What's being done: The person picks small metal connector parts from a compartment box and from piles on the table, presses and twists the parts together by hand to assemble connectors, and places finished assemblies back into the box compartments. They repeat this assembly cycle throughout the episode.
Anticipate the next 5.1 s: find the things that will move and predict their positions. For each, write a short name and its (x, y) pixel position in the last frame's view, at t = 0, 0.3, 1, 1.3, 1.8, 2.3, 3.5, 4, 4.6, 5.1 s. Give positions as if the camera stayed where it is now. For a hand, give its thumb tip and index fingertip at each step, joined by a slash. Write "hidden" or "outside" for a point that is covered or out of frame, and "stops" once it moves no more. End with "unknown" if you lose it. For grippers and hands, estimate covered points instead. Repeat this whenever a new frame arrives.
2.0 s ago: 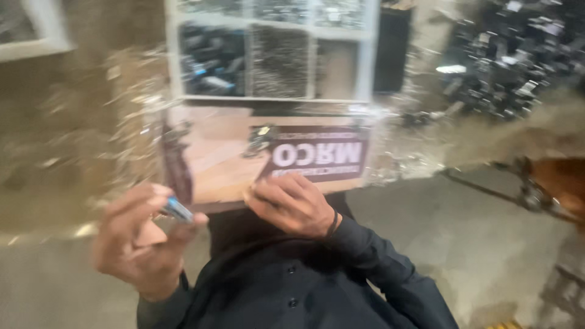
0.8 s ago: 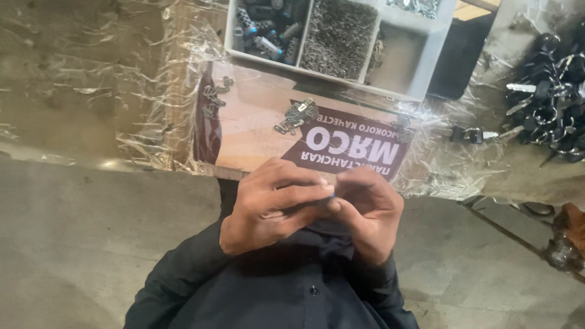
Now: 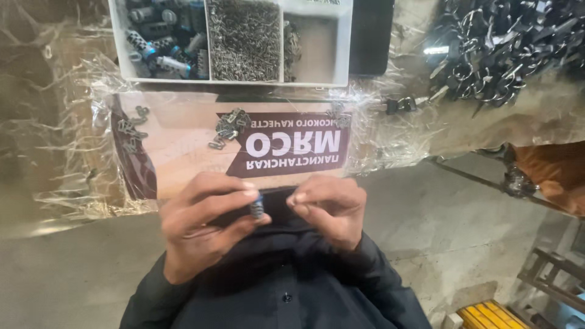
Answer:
lock cylinder with blue ring: (257, 207) (276, 208) (279, 199) (253, 209) (122, 229) (221, 212) (257, 202) (277, 202) stops
left hand: (263, 217)/(250, 191) (274, 220)/(270, 193) (277, 210)/(270, 186) (252, 223)/(236, 198) (154, 236)/(101, 224) (236, 222)/(210, 201) (267, 211)/(251, 189) (281, 212)/(272, 191) (281, 222)/(273, 189) (274, 216)/(268, 193)
right hand: (295, 204)/(297, 195) (290, 206)/(298, 205) (290, 195)/(288, 191) (261, 191)/(260, 174) (194, 189)/(185, 156) (265, 188)/(262, 184) (302, 155)/(330, 125) (302, 197)/(303, 190) (313, 194)/(320, 192) (295, 208)/(303, 204)

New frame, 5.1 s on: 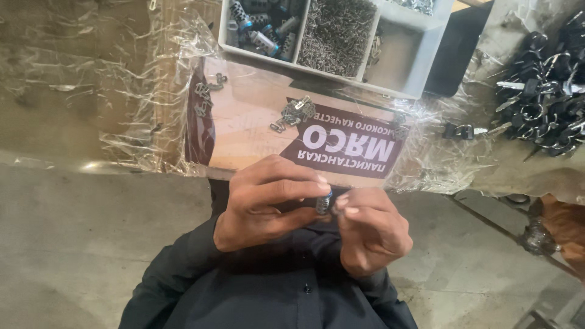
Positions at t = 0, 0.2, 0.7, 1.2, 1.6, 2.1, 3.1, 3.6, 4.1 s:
lock cylinder with blue ring: (324, 202) (326, 205) (306, 208) (155, 167) (253, 184) (300, 195) (255, 173) (307, 193) (313, 199)
left hand: (316, 211)/(323, 188) (321, 213)/(327, 190) (305, 216)/(303, 190) (182, 183)/(137, 153) (262, 198)/(242, 169) (299, 207)/(297, 177) (267, 190)/(250, 157) (307, 206)/(304, 176) (314, 210)/(307, 181)
right hand: (338, 208)/(349, 206) (335, 202)/(342, 200) (318, 203)/(323, 185) (212, 134)/(232, 78) (280, 190)/(281, 181) (313, 196)/(323, 197) (276, 176)/(293, 143) (332, 193)/(335, 196) (321, 206)/(326, 206)

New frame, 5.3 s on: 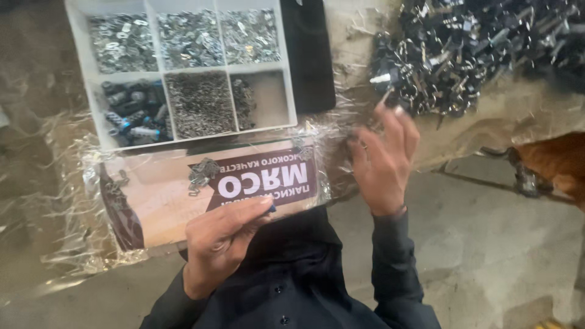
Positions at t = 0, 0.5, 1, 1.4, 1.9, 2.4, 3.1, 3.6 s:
lock cylinder with blue ring: (271, 208) (269, 214) (246, 219) hidden hidden hidden hidden hidden
black-headed key: (360, 135) (294, 208) (248, 217) hidden hidden hidden hidden hidden
black-headed key: hidden hidden hidden hidden hidden hidden (280, 197) (377, 113)
left hand: (261, 217)/(264, 200) (264, 222)/(267, 205) (239, 227)/(231, 210) (195, 218)/(179, 207) (219, 207)/(208, 196) (233, 207)/(223, 193) (268, 215)/(268, 195) (138, 108)/(136, 91)
right hand: (356, 146)/(359, 132) (304, 209)/(302, 195) (269, 212)/(265, 200) (294, 97)/(316, 51) (387, 3)/outside (384, 29)/(396, 16) (292, 201)/(287, 190) (355, 112)/(360, 106)

